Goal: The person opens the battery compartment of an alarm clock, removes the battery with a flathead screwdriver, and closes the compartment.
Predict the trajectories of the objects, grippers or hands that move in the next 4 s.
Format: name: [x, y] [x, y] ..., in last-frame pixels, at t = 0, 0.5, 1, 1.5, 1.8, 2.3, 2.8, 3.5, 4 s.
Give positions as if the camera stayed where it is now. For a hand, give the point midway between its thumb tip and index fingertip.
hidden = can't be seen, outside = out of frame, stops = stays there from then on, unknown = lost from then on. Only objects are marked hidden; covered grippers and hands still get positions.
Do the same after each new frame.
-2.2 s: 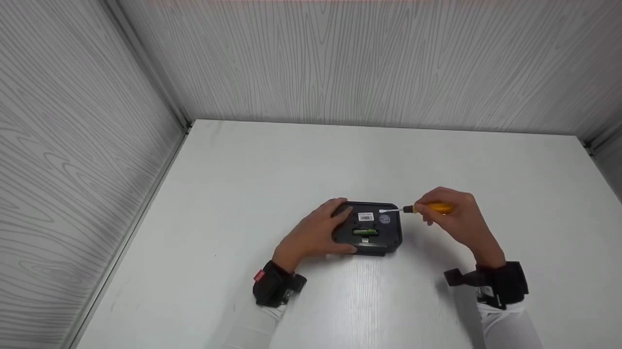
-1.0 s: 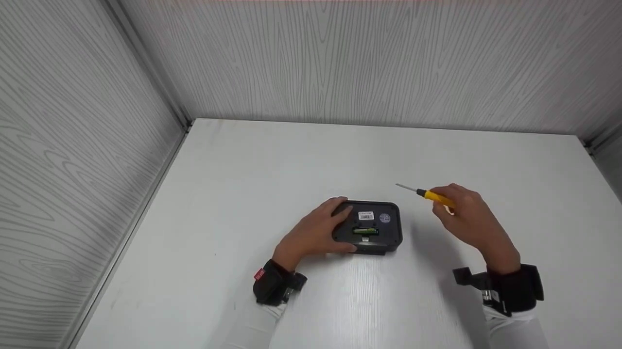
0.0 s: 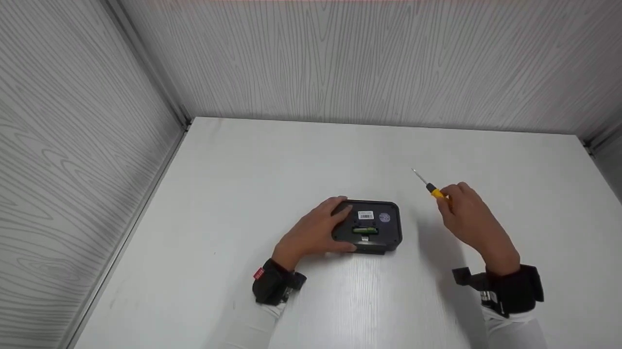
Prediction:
yellow-handled flathead screwdriver: [435, 192] [433, 205] [426, 219] stops
right hand: [436, 195] [431, 209] [422, 222] [423, 225] [421, 225] [420, 224] [420, 222] [420, 216] [419, 209]

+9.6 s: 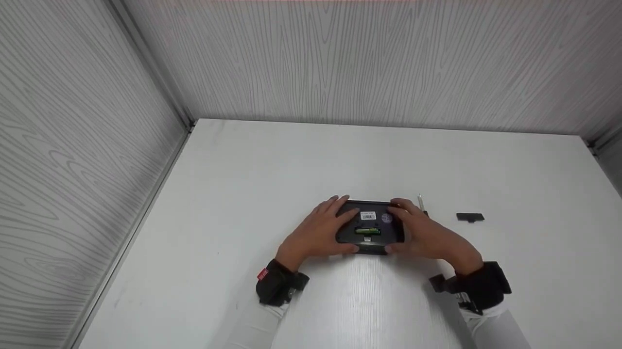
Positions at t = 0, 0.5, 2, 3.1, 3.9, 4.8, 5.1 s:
green battery: [367, 231] [367, 231] hidden hidden hidden [368, 222] [357, 219]
left hand: [354, 223] [363, 224] [372, 228] [370, 225] [367, 224] [366, 219] [359, 216]

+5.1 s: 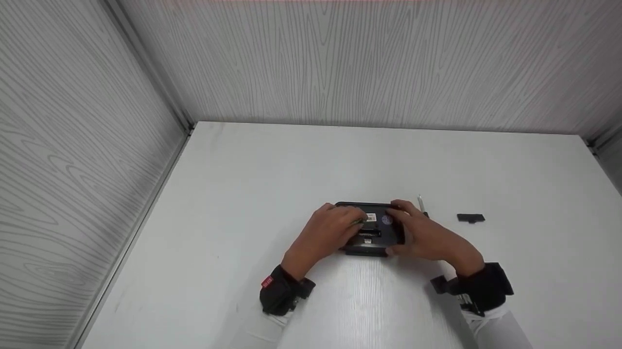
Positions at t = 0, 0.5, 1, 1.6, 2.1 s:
green battery: [358, 221] [336, 209] [319, 203] [296, 200] [287, 202]
left hand: [359, 218] [342, 205] [323, 198] [301, 196] [289, 199]

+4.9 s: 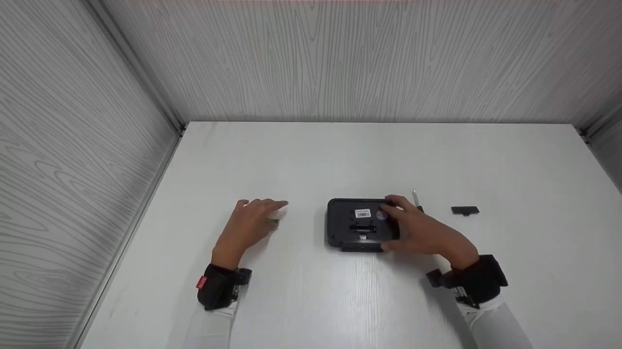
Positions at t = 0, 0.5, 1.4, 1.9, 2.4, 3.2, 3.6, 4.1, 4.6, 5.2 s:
left hand: [278, 210] [291, 204] [327, 210] [338, 215] stops
right hand: [377, 220] [376, 221] [376, 220] [376, 220] [376, 221] [389, 211] [425, 198] [450, 199] [459, 210] [464, 212]

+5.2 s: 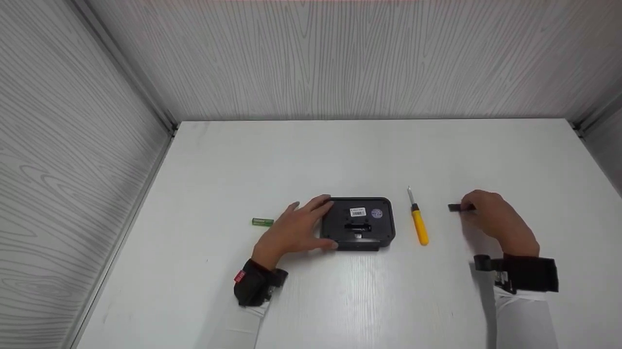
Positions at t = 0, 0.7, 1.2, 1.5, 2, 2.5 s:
black battery cover: [462, 207] [462, 205] [458, 202] [449, 198] [432, 196] [410, 200]
right hand: [460, 209] [459, 207] [456, 205] [447, 201] [430, 199] [412, 203]

